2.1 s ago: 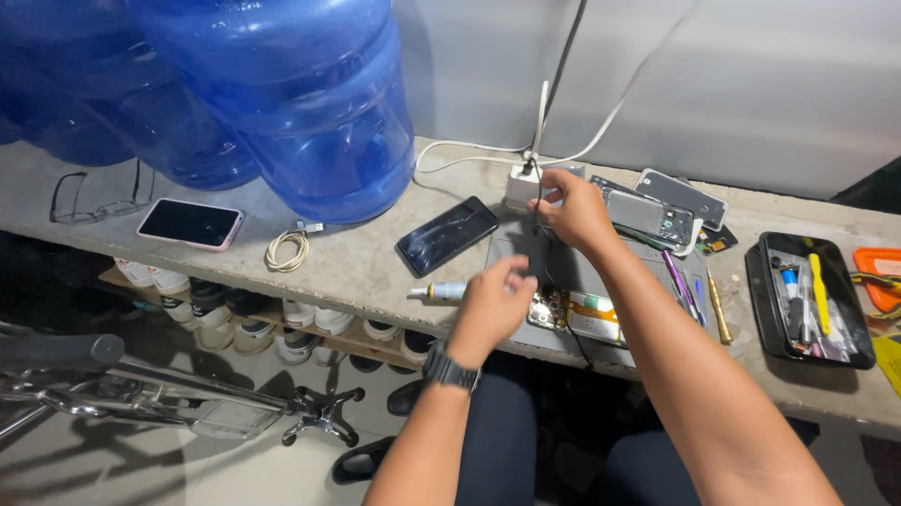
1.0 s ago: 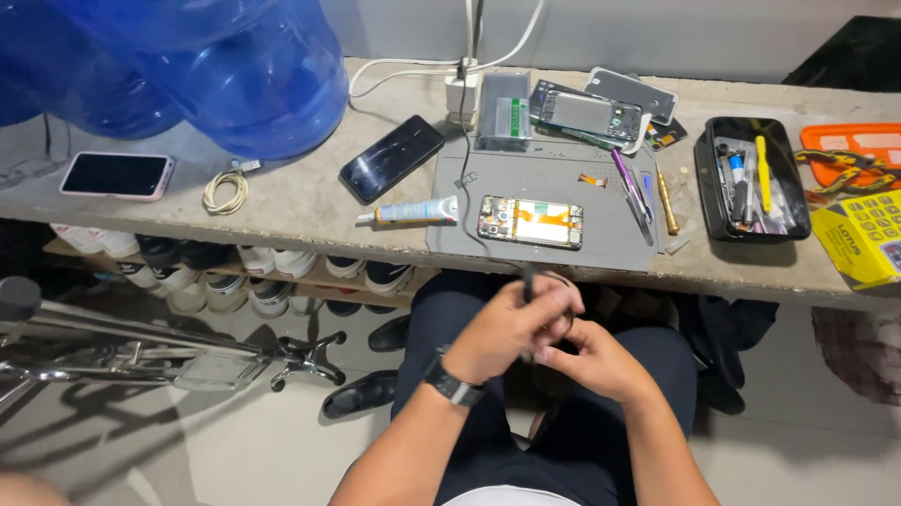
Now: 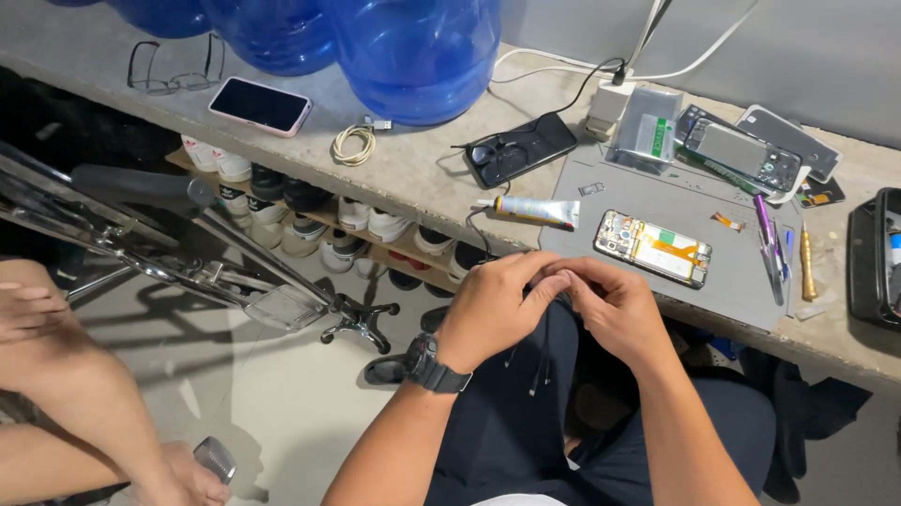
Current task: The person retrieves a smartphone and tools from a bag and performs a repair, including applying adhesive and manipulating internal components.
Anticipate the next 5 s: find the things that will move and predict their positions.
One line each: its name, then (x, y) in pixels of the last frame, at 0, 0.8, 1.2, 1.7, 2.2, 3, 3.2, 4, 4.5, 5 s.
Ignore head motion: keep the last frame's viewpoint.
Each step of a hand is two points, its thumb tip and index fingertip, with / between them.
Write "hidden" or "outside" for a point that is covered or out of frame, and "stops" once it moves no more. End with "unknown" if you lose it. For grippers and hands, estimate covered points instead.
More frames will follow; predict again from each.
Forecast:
black charging cable: (483, 239) (600, 294) (620, 295) (766, 298) (775, 312) (772, 291) (778, 289) (784, 267) (774, 267) (766, 259)
opened smartphone with exposed internals: (652, 249) (652, 249) (652, 249) (652, 249) (652, 249) (668, 250) (676, 250) (688, 244) (678, 260) (665, 268)
left hand: (559, 275)/(565, 259) (535, 273)/(537, 287) (519, 287)/(508, 302) (704, 297)/(712, 289) (701, 331)/(701, 340) (643, 275)/(663, 230) (660, 257)/(666, 231) (676, 257)/(680, 233) (679, 290)/(703, 244) (649, 261)/(687, 267)
right hand: (563, 274)/(549, 268) (680, 327)/(665, 316) (736, 332)/(725, 315) (702, 318)/(699, 297) (714, 313)/(708, 302) (717, 301)/(717, 284) (720, 298)/(722, 282) (686, 261)/(704, 252) (667, 274)/(684, 261) (656, 278)/(676, 263)

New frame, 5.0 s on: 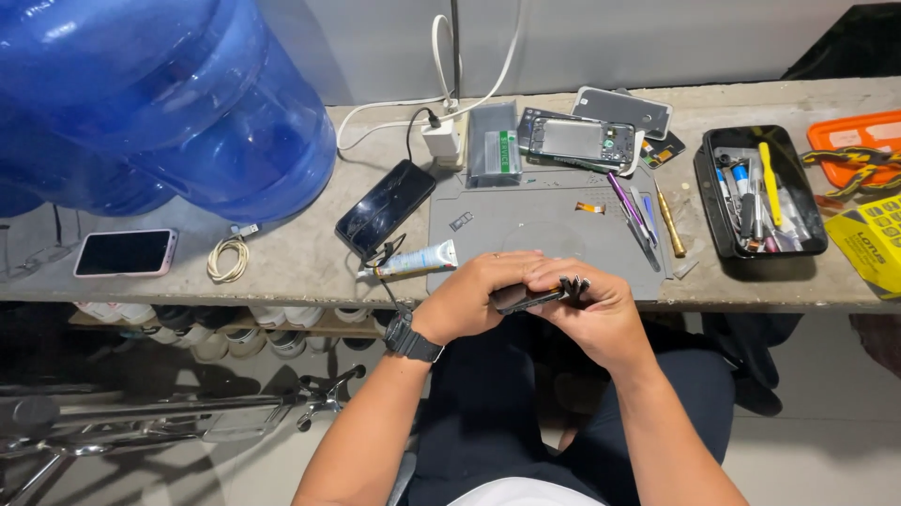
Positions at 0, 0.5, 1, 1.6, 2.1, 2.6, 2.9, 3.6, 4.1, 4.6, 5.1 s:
black charging cable: (572, 290) (573, 282) (482, 371) (406, 261) stops
opened smartphone with exposed internals: (527, 297) (522, 289) (462, 238) (500, 255) (532, 253) (544, 262) (558, 264) (566, 268) (571, 272) (571, 272) (574, 280)
small yellow brush: (770, 183) (770, 183) (770, 183) (770, 183) (770, 161) (775, 147) (627, 263) (625, 278) (619, 273) (649, 268) (630, 287)
left hand: (519, 288)/(548, 287) (526, 278)/(549, 268) (488, 236)/(502, 213) (523, 252)/(542, 238) (555, 254)/(573, 247) (564, 269)/(584, 240) (572, 272)/(585, 224) (584, 274)/(597, 235) (587, 279)/(601, 237) (585, 278)/(600, 238) (591, 282)/(608, 240)
right hand: (523, 308)/(534, 289) (528, 294)/(537, 267) (489, 384)/(473, 356) (602, 297)/(592, 278) (770, 177)/(769, 170) (769, 176)/(769, 163) (635, 275)/(625, 251) (628, 280)/(617, 268) (628, 285)/(618, 276) (647, 270)/(641, 265) (626, 287)/(620, 281)

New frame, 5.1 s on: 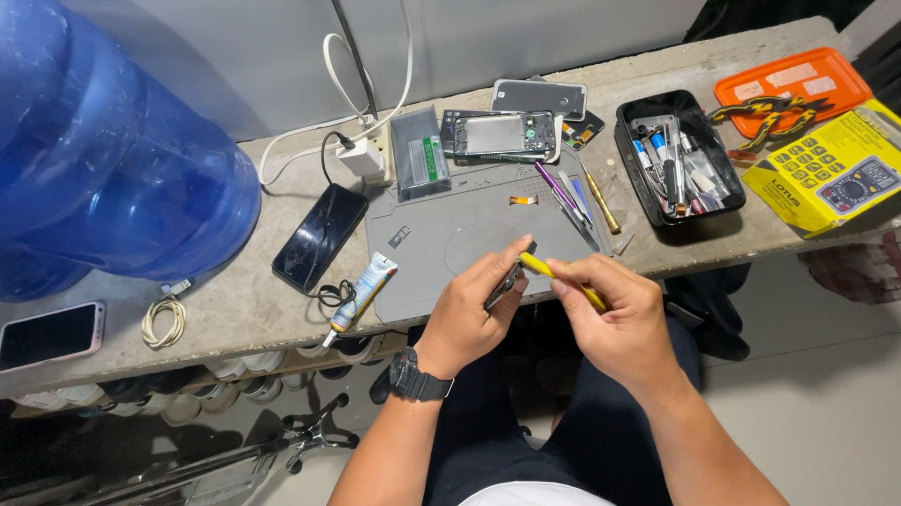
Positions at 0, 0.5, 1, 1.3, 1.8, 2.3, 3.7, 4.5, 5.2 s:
small yellow brush: (558, 278) (568, 274) (547, 295) (539, 297) (538, 293) (563, 285) (568, 284) (550, 287) (543, 290)
right hand: (556, 279)/(548, 274) (577, 285)/(563, 277) (551, 303)/(547, 297) (546, 304)/(540, 303) (546, 297)/(541, 298) (566, 293)/(562, 286) (568, 291)/(562, 273) (551, 291)/(545, 285) (554, 291)/(541, 286)

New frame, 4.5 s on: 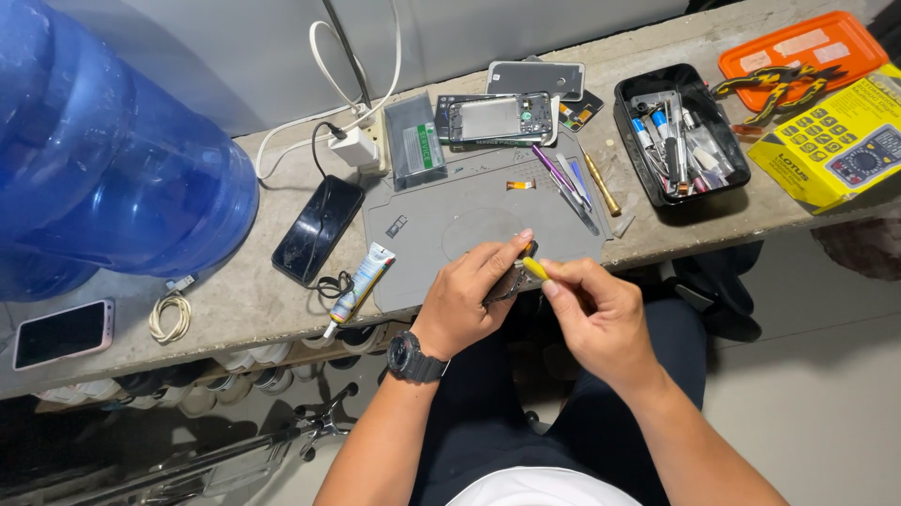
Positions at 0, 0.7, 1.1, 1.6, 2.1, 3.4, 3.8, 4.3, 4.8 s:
small yellow brush: (542, 274) (536, 277) (554, 271) (549, 274) (544, 272) (560, 276) (566, 281) (553, 273) (535, 264)
right hand: (546, 278)/(540, 273) (550, 279)/(537, 273) (558, 277)/(555, 265) (553, 279)/(549, 268) (548, 278)/(544, 269) (569, 276)/(561, 269) (561, 278)/(552, 270) (557, 273)/(550, 269) (540, 272)/(533, 265)

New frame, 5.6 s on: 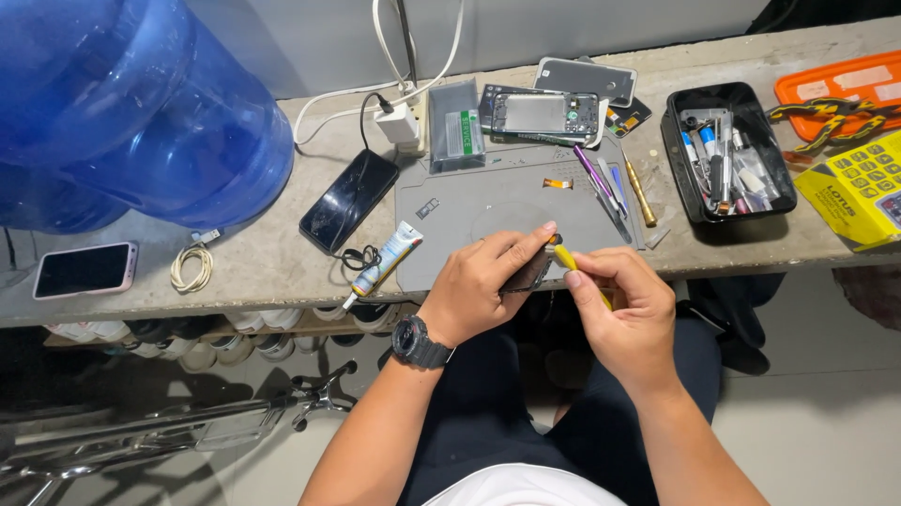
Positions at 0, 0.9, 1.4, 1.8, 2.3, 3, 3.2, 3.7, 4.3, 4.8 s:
opened smartphone with exposed internals: (531, 268) (531, 269) (524, 268) (523, 271) (515, 263) (518, 269) (518, 267) (521, 266) (509, 275) (515, 273)
small yellow brush: (573, 266) (571, 264) (559, 270) (557, 266) (564, 267) (561, 268) (562, 265) (556, 264) (566, 275) (567, 289)
right hand: (569, 271)/(572, 259) (572, 271)/(574, 261) (560, 273)/(563, 265) (556, 272)/(560, 265) (566, 275)/(572, 266) (556, 272)/(558, 263) (557, 271)/(558, 265) (564, 273)/(560, 271) (569, 284)/(573, 270) (560, 291)/(561, 281)

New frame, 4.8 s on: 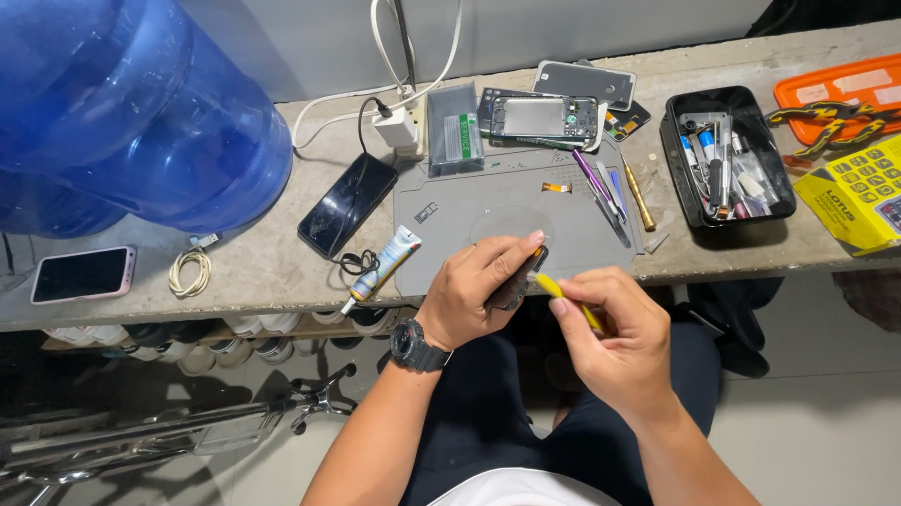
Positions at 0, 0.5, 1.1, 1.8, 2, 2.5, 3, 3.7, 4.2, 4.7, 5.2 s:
opened smartphone with exposed internals: (514, 282) (516, 278) (519, 277) (525, 276) (532, 276) (553, 274) (552, 276) (539, 272) (535, 272) stops
small yellow brush: (566, 299) (566, 288) (559, 275) (564, 272) (567, 275) (588, 274) (600, 273) (577, 273) (573, 267) (564, 268) (555, 274)
left hand: (523, 274)/(539, 239) (522, 273)/(542, 235) (526, 274)/(546, 234) (538, 274)/(556, 232) (550, 275)/(567, 230) (563, 273)/(585, 230) (564, 276)/(587, 233) (548, 271)/(571, 231) (543, 270)/(565, 229) stops
right hand: (559, 301)/(560, 291) (560, 290)/(562, 284) (561, 286)/(562, 279) (566, 284)/(570, 277) (568, 286)/(572, 278) (592, 282)/(595, 278) (601, 282)/(606, 272) (582, 281)/(583, 271) (575, 280)/(578, 270) (565, 282)/(569, 274) (560, 282)/(561, 278)

